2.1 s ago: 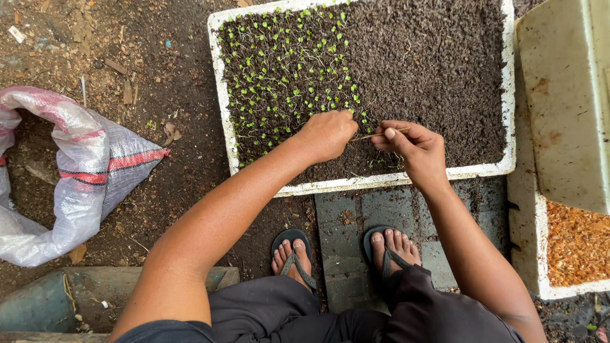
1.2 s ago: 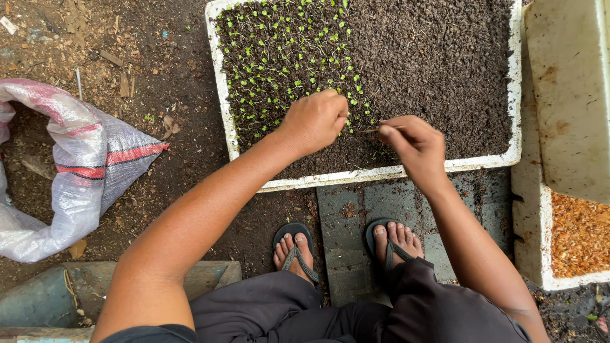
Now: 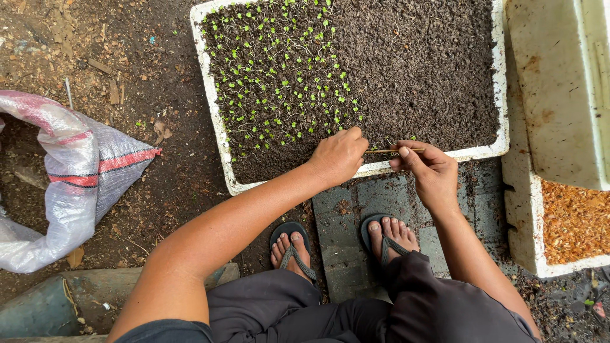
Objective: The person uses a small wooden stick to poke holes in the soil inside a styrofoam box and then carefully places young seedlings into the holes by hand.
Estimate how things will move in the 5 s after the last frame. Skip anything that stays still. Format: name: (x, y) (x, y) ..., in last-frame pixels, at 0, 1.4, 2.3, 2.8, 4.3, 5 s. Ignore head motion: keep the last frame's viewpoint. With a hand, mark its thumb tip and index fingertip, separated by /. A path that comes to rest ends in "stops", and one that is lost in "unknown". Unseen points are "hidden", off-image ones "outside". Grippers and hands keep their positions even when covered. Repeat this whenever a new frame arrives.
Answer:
thin wooden stick: (394, 151) (383, 112) (396, 116) (423, 129) (433, 130) (382, 122)
small green seedling: hidden hidden hidden hidden (372, 104) (239, 117)
left hand: (359, 155)/(360, 149) (352, 113)/(351, 117) (364, 112)/(364, 115) (393, 130)/(392, 132) (360, 93)/(364, 102) (228, 115)/(236, 117)
right hand: (403, 149)/(400, 143) (386, 105)/(385, 101) (413, 108)/(411, 106) (431, 123)/(430, 123) (441, 131)/(426, 128) (389, 118)/(385, 112)

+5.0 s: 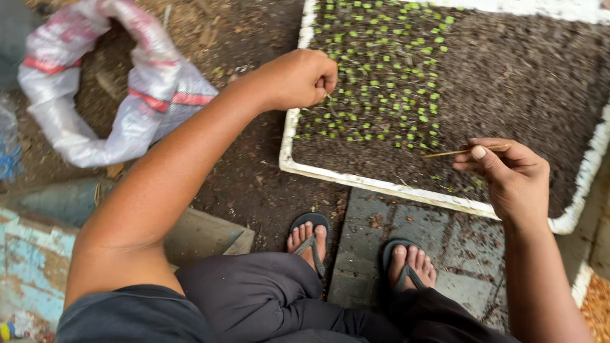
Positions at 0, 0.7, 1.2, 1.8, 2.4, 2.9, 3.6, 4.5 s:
thin wooden stick: (465, 152) (311, 129) (303, 134) (305, 134) (384, 130) (446, 181) (439, 179) (325, 129)
small green seedling: (329, 96) (292, 145) (292, 144) hidden hidden (295, 144) stops
left hand: (318, 90)/(325, 95) (286, 140)/(291, 142) (286, 140)/(290, 142) (281, 138)/(290, 141) (332, 132)/(324, 132) (401, 174)/(404, 177) (399, 174)/(400, 178) (304, 143)/(303, 144)
right hand: (475, 151)/(471, 144) (315, 125)/(316, 120) (306, 132)/(306, 128) (310, 131)/(309, 128) (394, 132)/(395, 128) (460, 178)/(464, 173) (449, 176)/(451, 170) (329, 127)/(330, 122)

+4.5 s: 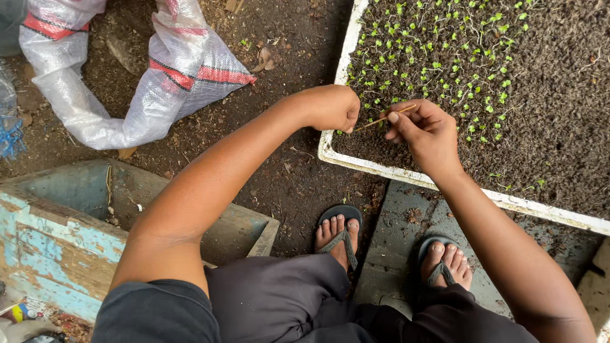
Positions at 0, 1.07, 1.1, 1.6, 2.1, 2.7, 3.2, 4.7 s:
thin wooden stick: (384, 118) (380, 118) (380, 118) (372, 123) (574, 155) (581, 187) outside (409, 120)
small green seedling: hidden hidden hidden hidden hidden hidden (569, 183) (359, 134)
left hand: (351, 132)/(349, 132) (353, 123)/(347, 126) (352, 122)/(347, 126) (357, 100)/(353, 108) (436, 134)/(434, 140) (498, 170)/(498, 165) (568, 178)/(564, 176) (361, 136)/(363, 135)
right hand: (389, 116)/(390, 109) (384, 116)/(384, 110) (384, 115)/(384, 110) (377, 125)/(375, 121) (595, 159)/(596, 154) (600, 187)/(602, 182) (584, 197)/(600, 174) (414, 118)/(414, 110)

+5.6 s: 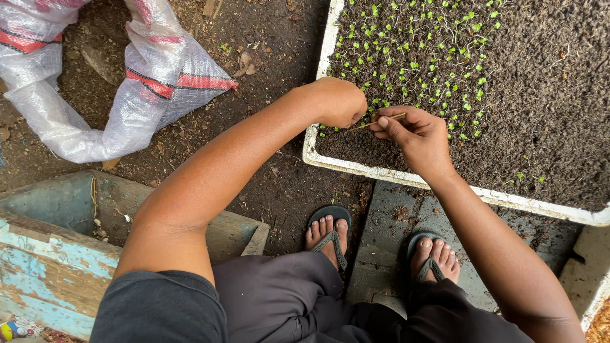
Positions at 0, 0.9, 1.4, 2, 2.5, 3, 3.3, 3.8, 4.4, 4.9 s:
thin wooden stick: (376, 123) (521, 138) (580, 202) (607, 214) (572, 195) (415, 131) (391, 131) (390, 132) (382, 135) (411, 144)
small green seedling: (520, 176) hidden hidden (580, 187) (534, 162) (359, 133) (367, 136) (362, 133) (362, 134) hidden
left hand: (349, 119)/(350, 126) (410, 117)/(416, 121) (520, 169)/(518, 175) (524, 177)/(514, 179) (494, 146)/(492, 146) (352, 124)/(349, 123) (363, 128)/(360, 137) (355, 123)/(350, 133) (355, 125)/(353, 136) (395, 108)/(380, 122)
right hand: (379, 120)/(378, 113) (539, 141)/(537, 140) (602, 204)/(601, 201) outside (588, 198)/(585, 192) (420, 130)/(420, 125) (394, 130)/(393, 124) (396, 129)/(395, 125) (389, 136)/(386, 133) (416, 143)/(418, 139)

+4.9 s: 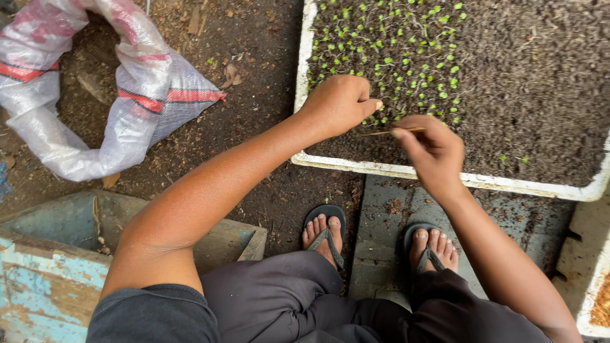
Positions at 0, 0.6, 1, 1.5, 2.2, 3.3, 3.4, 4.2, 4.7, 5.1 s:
thin wooden stick: (391, 131) (567, 164) (565, 160) (574, 162) (405, 116) (376, 125) (380, 128) outside outside (606, 174)
small green seedling: (502, 158) (502, 158) (500, 156) (497, 153) (367, 122) (366, 122) hidden hidden hidden hidden
small green seedling: (525, 159) (525, 159) (525, 159) (525, 159) (525, 159) (525, 159) (525, 159) hidden hidden (538, 130)
left hand: (372, 98)/(359, 112) (487, 150)/(489, 156) (500, 156)/(506, 156) (490, 150)/(492, 149) (353, 122)/(351, 126) (368, 106)/(365, 117) (380, 97)/(377, 107) (521, 150)/(525, 153) (520, 144)/(529, 155) (537, 123)/(536, 126)
right hand: (396, 129)/(397, 126) (585, 164)/(585, 162) (573, 158)/(571, 156) (595, 161)/(595, 157) (406, 117)/(403, 110) (384, 126)/(381, 122) (386, 128)/(384, 124) outside outside outside

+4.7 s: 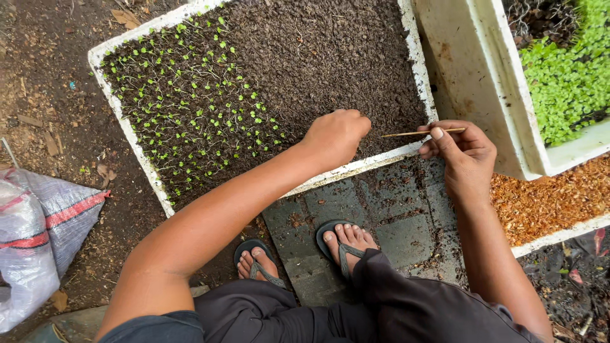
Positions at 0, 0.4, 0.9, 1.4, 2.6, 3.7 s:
thin wooden stick: (423, 132) (397, 142) (259, 162) (231, 163) (216, 179) (373, 126)
small green seedling: hidden (310, 137) (201, 176) (220, 178) (207, 184) hidden
left hand: (343, 133)/(355, 140) (307, 130)/(309, 132) (189, 171)/(197, 159) (211, 175)/(218, 168) (198, 172)/(204, 170) (211, 116)/(207, 126)
right hand: (435, 130)/(435, 127) (409, 138)/(408, 136) (262, 159)/(260, 151) (232, 160)/(231, 155) (219, 173)/(217, 172) (394, 136)/(389, 127)

